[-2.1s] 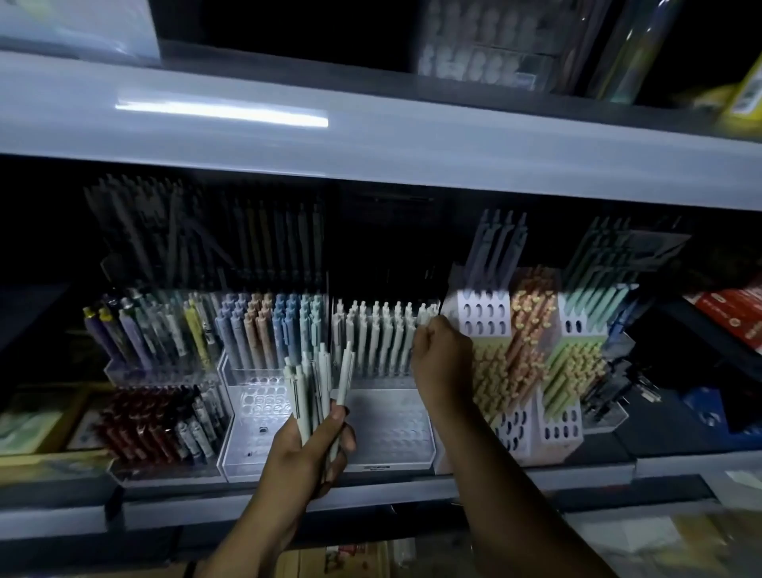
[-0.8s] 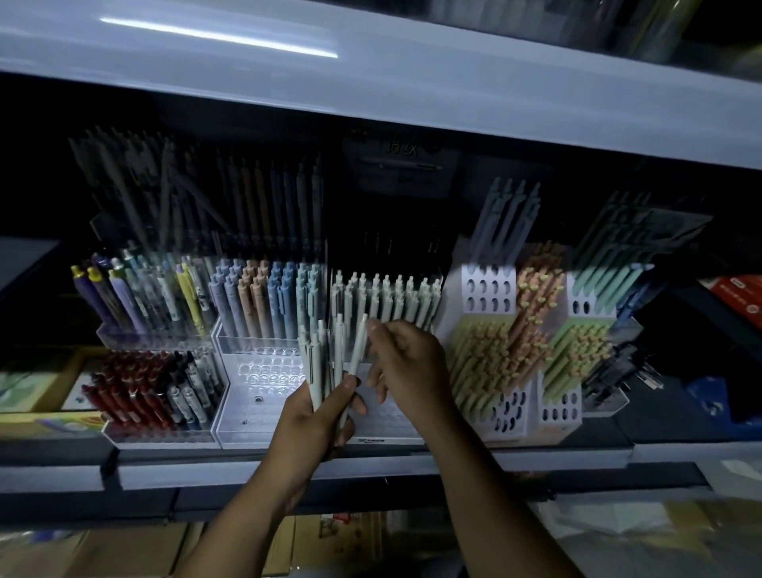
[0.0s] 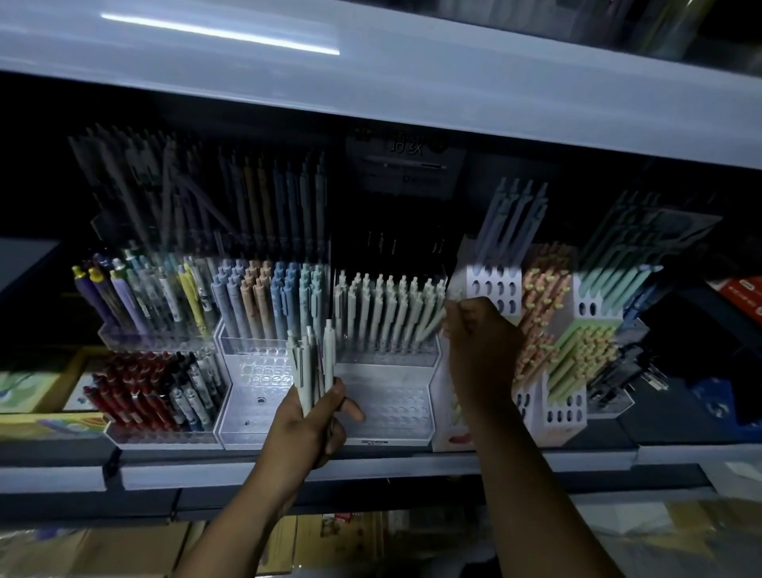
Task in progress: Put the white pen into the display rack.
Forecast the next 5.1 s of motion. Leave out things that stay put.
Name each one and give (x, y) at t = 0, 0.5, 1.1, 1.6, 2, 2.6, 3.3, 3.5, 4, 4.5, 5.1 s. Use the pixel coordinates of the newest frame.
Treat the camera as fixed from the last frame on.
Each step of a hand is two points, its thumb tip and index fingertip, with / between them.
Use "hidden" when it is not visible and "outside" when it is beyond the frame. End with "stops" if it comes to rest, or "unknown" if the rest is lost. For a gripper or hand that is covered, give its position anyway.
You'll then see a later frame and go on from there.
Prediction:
bunch of white pens: (311, 374) (316, 381) (312, 380) (306, 385) (291, 390) (280, 389) (272, 390) (271, 391) (276, 390) (274, 391) (261, 393)
white pen: hidden hidden hidden (331, 362) (321, 364) (353, 320) (342, 330) (341, 329) (341, 333) hidden hidden
white pen: hidden hidden hidden hidden hidden hidden hidden hidden hidden (298, 373) (345, 337)
left hand: (339, 383)/(346, 403) (339, 389)/(341, 403) (336, 387)/(349, 426) (328, 383)/(345, 425) (318, 389)/(332, 414) (311, 391)/(319, 399) (298, 393)/(285, 421) (295, 394)/(284, 421) (302, 393)/(294, 419) (300, 391)/(295, 417) (287, 386)/(310, 388)
right hand: (452, 300)/(454, 317) (450, 312)/(449, 320) (441, 318)/(441, 329) (348, 350)/(346, 365) (318, 366)/(324, 378) (363, 307)/(362, 323) (353, 309)/(354, 328) (342, 317)/(350, 334) (340, 315)/(348, 333) (318, 342)/(326, 365) (370, 307)/(370, 314)

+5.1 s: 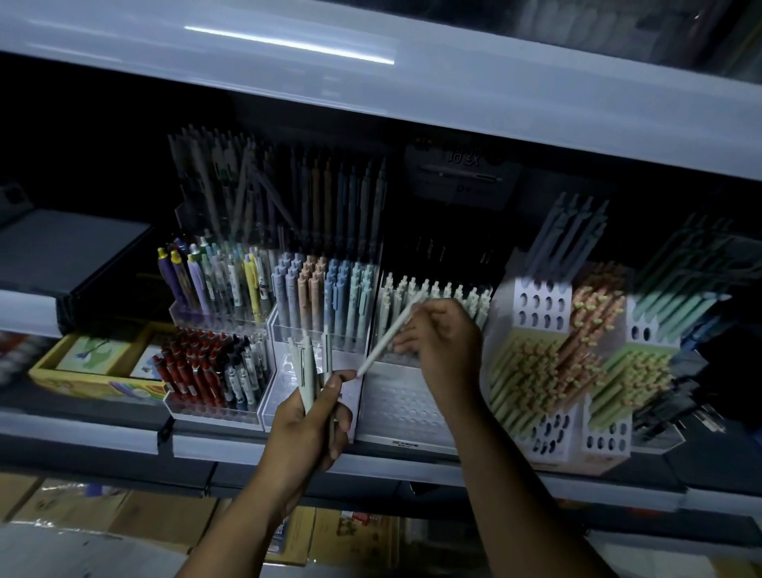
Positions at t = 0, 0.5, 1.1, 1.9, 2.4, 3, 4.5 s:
bunch of white pens: (311, 379) (307, 376) (307, 377) (314, 381) (313, 374) (310, 375) (334, 386)
white pen: (391, 335) (401, 319) (396, 322) hidden hidden hidden hidden
white pen: hidden (326, 359) (329, 358) (383, 353) (419, 323) (414, 325) hidden
left hand: (335, 375)/(355, 379) (329, 382)/(345, 388) (331, 382)/(348, 385) (339, 381)/(358, 370) (336, 378)/(359, 376) (332, 378)/(355, 382) (361, 389)/(351, 431)
right hand: (417, 309)/(416, 315) (408, 313)/(415, 328) (400, 322)/(410, 336) (402, 332)/(399, 340) (437, 306)/(440, 320) (419, 316)/(428, 337) (364, 364)/(365, 372)

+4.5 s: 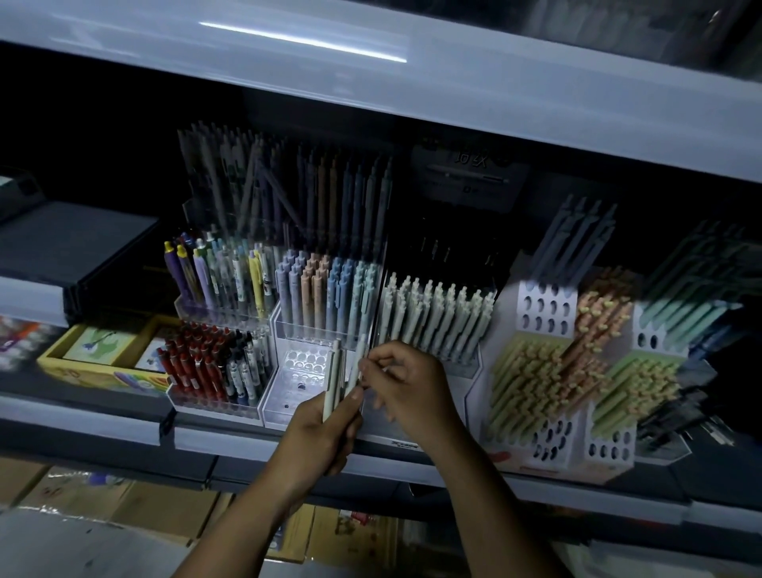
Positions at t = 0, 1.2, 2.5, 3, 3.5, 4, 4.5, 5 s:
white pen: (355, 369) (424, 333) hidden hidden hidden hidden hidden hidden
white pen: hidden hidden (420, 337) (438, 333) (448, 338) hidden hidden hidden
white pen: hidden hidden (342, 369) (335, 355) (322, 350) (320, 329) (318, 334) (314, 334)
left hand: (360, 388)/(349, 430) (349, 383)/(350, 394) (356, 378)/(374, 383) (341, 363)/(356, 389) (330, 354)/(350, 370) (320, 309)/(339, 323) (322, 325)/(349, 327) (319, 329)/(345, 319)
right hand: (364, 363)/(364, 371) (430, 325)/(439, 340) (451, 318)/(445, 329) (448, 318)/(454, 338) (438, 342)/(446, 346) (352, 382)/(369, 372) (370, 360)/(363, 369) (374, 356)/(356, 381)

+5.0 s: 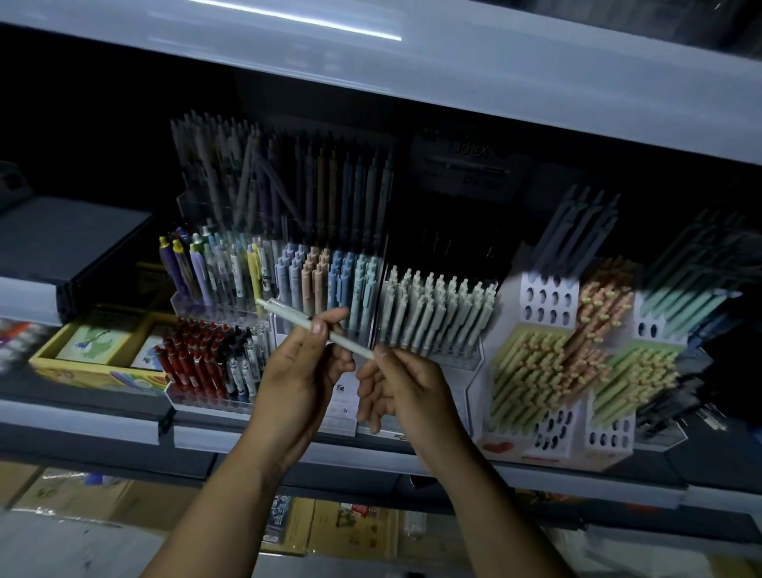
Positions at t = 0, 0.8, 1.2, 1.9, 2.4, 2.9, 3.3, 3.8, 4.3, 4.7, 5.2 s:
white pen: (318, 329) (350, 323) (360, 323) (431, 334) (457, 327) (452, 330) (456, 330) hidden hidden hidden hidden
left hand: (323, 324)/(349, 314) (360, 340)/(360, 326) (371, 343)/(371, 328) (404, 354)/(404, 335) (366, 366)/(364, 347) (372, 366)/(367, 346) (375, 362)/(370, 342) (421, 342)/(416, 326) (398, 296)/(389, 298) (398, 304)/(385, 318) (310, 386)/(281, 359)
right hand: (378, 350)/(361, 376) (397, 351)/(389, 385) (393, 361)/(393, 397) (438, 327)/(437, 333) (466, 318)/(470, 330) (450, 327)/(458, 340) (450, 331)/(462, 346) (444, 325)/(452, 338) (444, 327)/(452, 339) (441, 337)/(452, 343) (320, 394)/(309, 361)

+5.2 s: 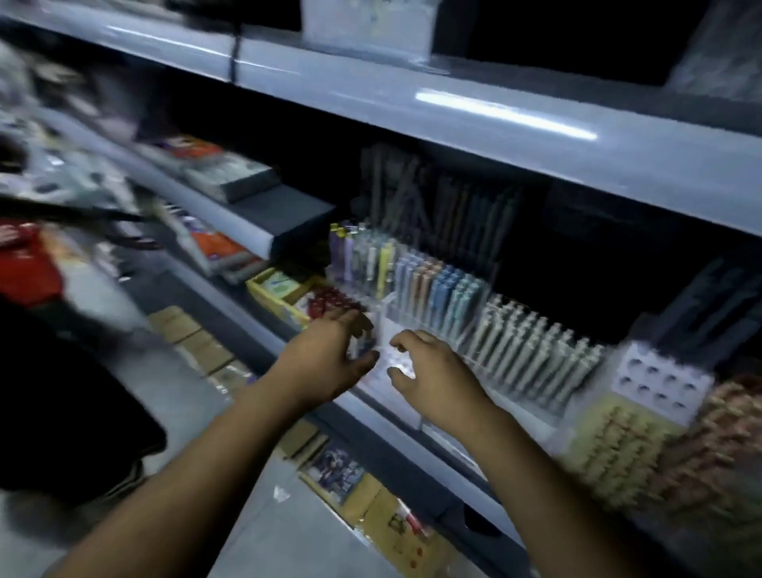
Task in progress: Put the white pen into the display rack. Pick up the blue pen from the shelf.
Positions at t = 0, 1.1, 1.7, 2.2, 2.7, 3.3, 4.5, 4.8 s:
left hand: (381, 350)/(371, 325) outside outside outside outside outside outside outside
right hand: (388, 362)/(392, 337) outside outside outside outside outside outside outside

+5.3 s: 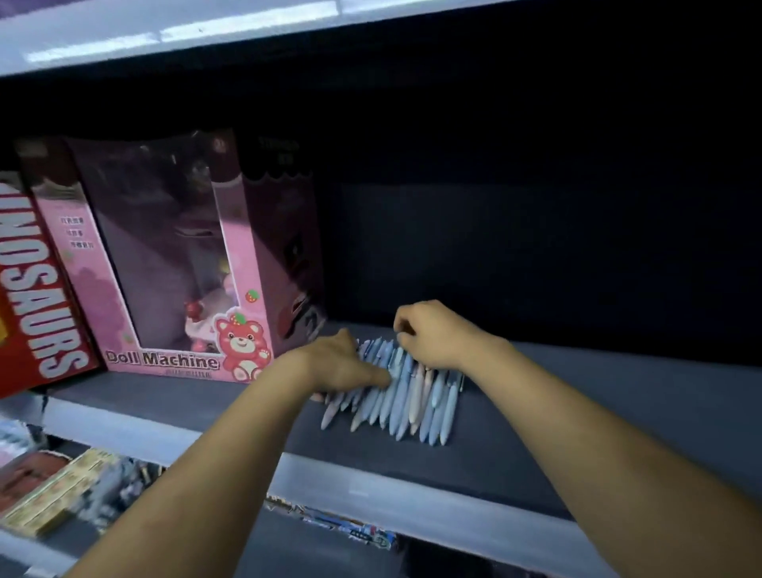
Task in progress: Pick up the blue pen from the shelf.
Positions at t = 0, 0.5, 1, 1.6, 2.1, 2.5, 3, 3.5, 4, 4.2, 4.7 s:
bunch of pastel blue pens: (355, 379) (352, 374) (355, 379) (342, 362) (307, 326) (328, 336) (337, 333) (334, 327) (345, 321) (347, 314) (404, 306)
left hand: (388, 379)/(352, 352) (375, 374)/(363, 360) (382, 384)/(361, 372) (365, 375)/(347, 348) (332, 334)/(328, 308) (354, 370)/(355, 340) (367, 379)/(369, 338) (357, 369)/(359, 339) (359, 362)/(361, 346) (363, 354)/(355, 347) (424, 357)/(432, 357)
right hand: (402, 330)/(399, 336) (408, 334)/(389, 337) (405, 339)/(394, 342) (404, 337)/(398, 341) (336, 302)/(345, 287) (292, 312)/(318, 274) (303, 300)/(322, 274) (306, 310)/(320, 297) (325, 288)/(335, 287) (321, 282)/(333, 280) (367, 265)/(389, 265)

